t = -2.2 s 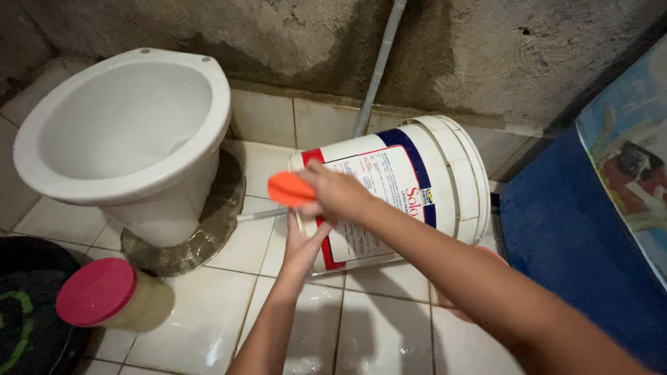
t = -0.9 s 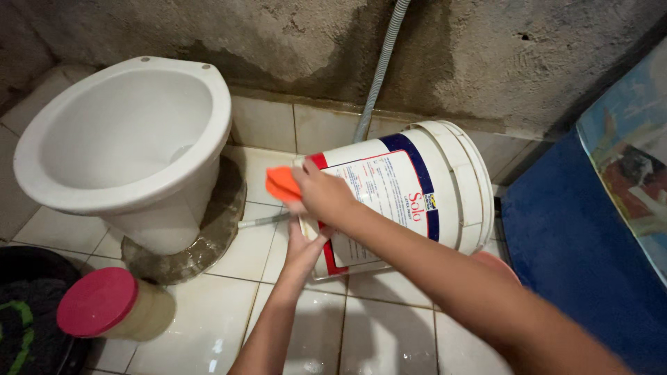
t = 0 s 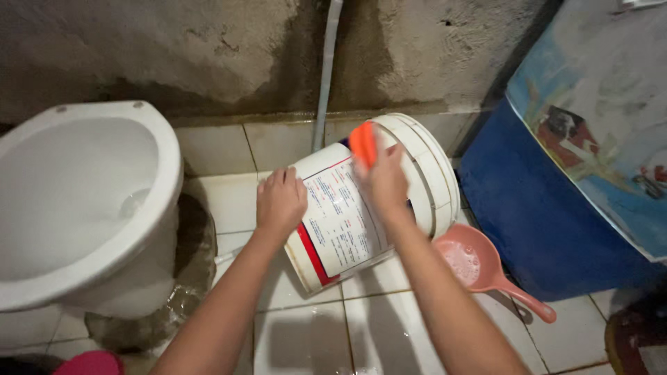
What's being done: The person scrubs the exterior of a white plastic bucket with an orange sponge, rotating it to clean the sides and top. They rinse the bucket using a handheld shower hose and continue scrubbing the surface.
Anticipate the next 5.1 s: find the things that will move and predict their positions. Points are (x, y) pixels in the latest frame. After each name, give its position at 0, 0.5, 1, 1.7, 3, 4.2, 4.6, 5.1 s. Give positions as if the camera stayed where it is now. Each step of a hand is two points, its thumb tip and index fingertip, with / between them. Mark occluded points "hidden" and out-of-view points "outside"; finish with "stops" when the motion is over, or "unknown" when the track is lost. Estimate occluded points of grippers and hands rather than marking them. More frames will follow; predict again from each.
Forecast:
white plastic bucket with red and blue label: (365, 203) (356, 198) (351, 196) (354, 197) (342, 198) (324, 202) stops
orange scrub brush: (365, 147) (402, 173) (494, 206) (456, 265) (418, 144) (411, 176) (404, 151) (392, 128)
left hand: (300, 183)/(294, 175) (276, 185)/(267, 170) (321, 195)/(309, 162) (321, 195)/(308, 162) (302, 194)/(292, 164) (383, 185)/(374, 156) stops
right hand: (350, 157)/(374, 127) (384, 187)/(413, 163) (470, 215)/(499, 212) (444, 264)/(452, 256) (415, 127)/(431, 114) (397, 167)/(423, 151) (387, 147)/(410, 129) (374, 122)/(403, 102)

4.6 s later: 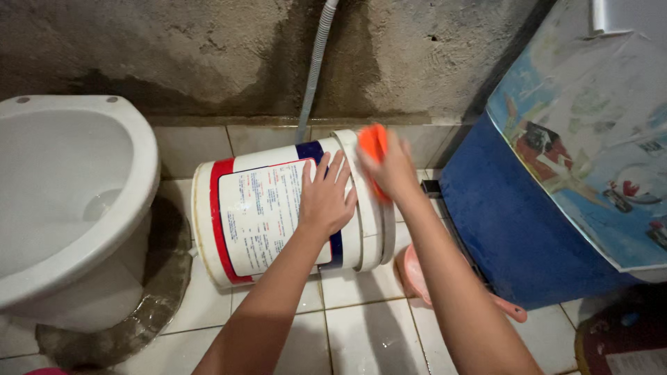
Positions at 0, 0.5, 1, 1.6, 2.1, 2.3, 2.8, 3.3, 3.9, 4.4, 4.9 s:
orange scrub brush: (375, 160) (364, 137) (394, 200) (386, 185) (368, 138) (381, 174) (372, 143) (400, 204) (391, 183) (369, 137) (390, 199)
right hand: (358, 155)/(382, 138) (346, 131)/(375, 112) (384, 182)/(383, 183) (385, 158)/(380, 174) (360, 104)/(357, 118) (379, 145)/(374, 163) (368, 107)/(365, 122) (401, 175)/(394, 190) (390, 171)/(384, 177) (368, 108)/(361, 121) (391, 181)/(382, 190)

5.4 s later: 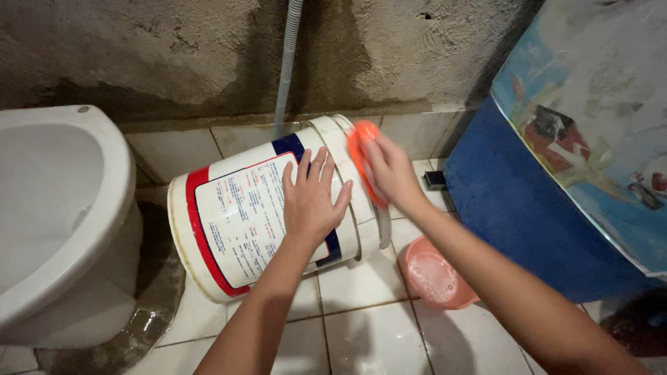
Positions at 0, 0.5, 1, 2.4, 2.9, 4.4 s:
orange scrub brush: (367, 162) (357, 130) (392, 227) (373, 170) (355, 150) (366, 175)
left hand: (347, 185)/(328, 158) (350, 184)/(327, 154) (348, 182)/(328, 153) (346, 181)/(327, 154) (332, 181)/(329, 157) (332, 180)/(322, 153)
right hand: (366, 142)/(363, 146) (359, 101)/(352, 116) (394, 220)/(383, 220) (374, 149)/(363, 153) (354, 121)/(348, 130) (364, 150)/(359, 147)

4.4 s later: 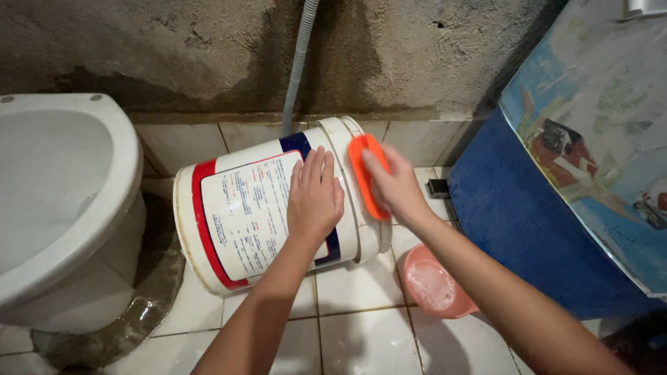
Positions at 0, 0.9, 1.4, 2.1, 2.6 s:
orange scrub brush: (370, 177) (357, 145) (348, 157) (359, 148) (364, 160)
left hand: (336, 180)/(328, 153) (330, 179)/(326, 154) (316, 169)/(313, 145) stops
right hand: (369, 151)/(365, 148) (352, 121)/(349, 119) (341, 137)/(342, 129) (355, 123)/(349, 125) (364, 134)/(356, 131)

